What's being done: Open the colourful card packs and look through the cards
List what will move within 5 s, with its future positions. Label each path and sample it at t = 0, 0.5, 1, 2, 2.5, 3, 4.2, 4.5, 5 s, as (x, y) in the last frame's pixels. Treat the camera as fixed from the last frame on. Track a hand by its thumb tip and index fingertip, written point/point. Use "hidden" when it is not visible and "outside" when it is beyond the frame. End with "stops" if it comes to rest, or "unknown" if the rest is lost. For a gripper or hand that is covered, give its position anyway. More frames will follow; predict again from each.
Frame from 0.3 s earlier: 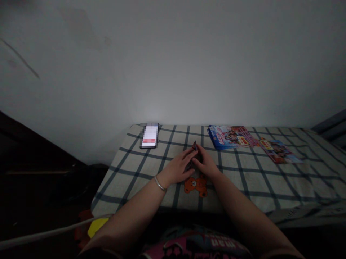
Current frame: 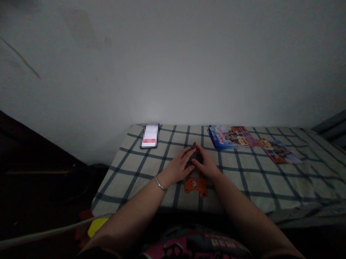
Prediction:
colourful folded paper: (194, 152) (189, 154) (188, 156) (188, 159) (188, 158) (187, 158) (189, 159) (187, 161) (185, 162)
left hand: (193, 166)/(196, 150) (192, 164)/(189, 144) (186, 161)/(189, 144) (180, 158)/(186, 150) (180, 158)/(188, 146) (180, 156)/(190, 151) (185, 159)/(189, 150) (185, 157)/(186, 152) (181, 157)/(185, 152)
right hand: (192, 160)/(194, 144) (192, 160)/(189, 146) (193, 160)/(190, 146) (196, 157)/(188, 149) (195, 157)/(187, 150) (195, 158)/(188, 153) (193, 160)/(189, 151) (190, 159)/(186, 157) (189, 160)/(185, 157)

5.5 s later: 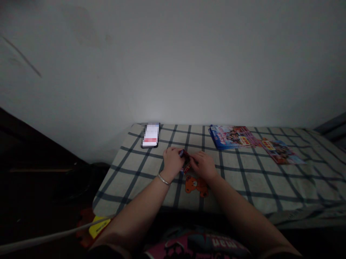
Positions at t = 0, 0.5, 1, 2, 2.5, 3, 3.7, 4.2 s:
colourful folded paper: (185, 162) (189, 160) (192, 161) (193, 161) (189, 163) stops
left hand: (183, 156)/(184, 153) (184, 157)/(189, 150) (186, 161)/(193, 153) (192, 165)/(193, 155) (191, 175)/(190, 152) (183, 165)/(191, 154) (187, 170)/(191, 154) (190, 167)/(192, 156)
right hand: (190, 158)/(188, 159) (197, 154)/(193, 152) (200, 157)/(197, 156) (200, 158)/(196, 154) (191, 171)/(191, 160) (194, 167)/(190, 167) stops

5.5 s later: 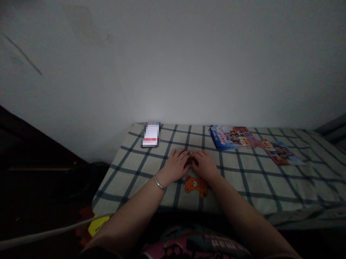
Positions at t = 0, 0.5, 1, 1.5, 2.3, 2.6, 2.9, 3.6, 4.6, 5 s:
left hand: (189, 164)/(191, 156) (190, 164)/(191, 155) (191, 164)/(192, 157) (190, 164)/(192, 155) (189, 164)/(191, 155) (184, 168)/(186, 160) (180, 170)/(183, 162) (179, 158)/(181, 157) (178, 155)/(181, 153) (176, 155)/(180, 155)
right hand: (193, 161)/(190, 158) (194, 159)/(191, 155) (194, 160)/(193, 159) (200, 166)/(195, 163) (194, 165)/(190, 160) stops

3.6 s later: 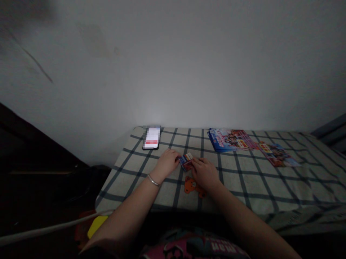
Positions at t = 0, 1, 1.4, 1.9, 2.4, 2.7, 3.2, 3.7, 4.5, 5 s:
colourful folded paper: (185, 161) (186, 161) (186, 161) (186, 161) (186, 162) (185, 162) (187, 162) (186, 162) (189, 157) (187, 148)
left hand: (179, 160)/(181, 159) (178, 157)/(181, 156) (176, 157)/(180, 158) (178, 155)/(180, 154) (178, 155)/(179, 153) (174, 153)/(177, 152) (181, 156)/(179, 160) (181, 156)/(179, 159) (190, 161)/(190, 149) (187, 154)/(188, 144)
right hand: (194, 168)/(190, 161) (194, 167)/(190, 161) (194, 167)/(190, 161) (194, 167)/(190, 161) (194, 167)/(190, 161) (195, 167)/(190, 161) (194, 167)/(190, 160) (194, 167)/(190, 160) (192, 160)/(189, 151) (190, 151)/(188, 147)

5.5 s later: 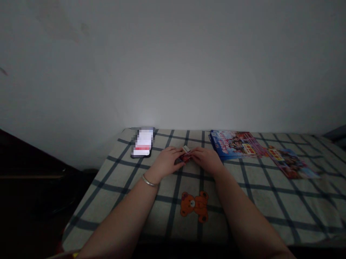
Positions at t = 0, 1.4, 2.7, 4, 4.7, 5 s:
left hand: (184, 165)/(186, 154) (185, 158)/(185, 158) (181, 154)/(185, 147) (185, 154)/(183, 158) (183, 151)/(182, 149) (183, 151)/(181, 151)
right hand: (192, 156)/(189, 155) (190, 158)/(188, 158) (190, 153)/(190, 154) (190, 153)/(190, 153) (195, 146)/(195, 151) (196, 147)/(195, 151)

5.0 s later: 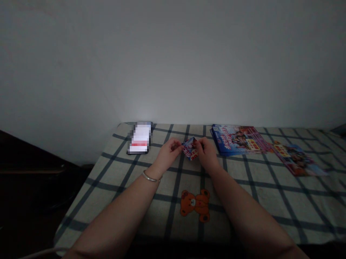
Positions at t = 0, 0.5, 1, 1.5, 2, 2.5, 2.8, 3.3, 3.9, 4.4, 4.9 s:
colourful folded paper: (189, 149) (189, 150) (185, 159) (184, 155) (184, 153) (184, 153) (184, 153) (185, 153) (188, 149) (192, 145) (189, 148)
left hand: (183, 147)/(181, 147) (182, 146)/(179, 146) (185, 149)/(185, 155) (183, 147)/(183, 152) (182, 145)/(183, 148) (182, 143)/(184, 147) (184, 146)/(185, 147) (187, 151)/(187, 149) (183, 146)/(184, 151) (178, 141)/(179, 148) (181, 144)/(179, 153)
right hand: (196, 142)/(196, 147) (195, 143)/(195, 148) (188, 149)/(189, 154) (186, 150)/(189, 155) (187, 147)/(188, 154) (189, 146)/(191, 157) (187, 148)/(186, 153) (189, 148)/(189, 154) (193, 144)/(190, 147) (200, 138)/(197, 142) (195, 142)/(192, 145)

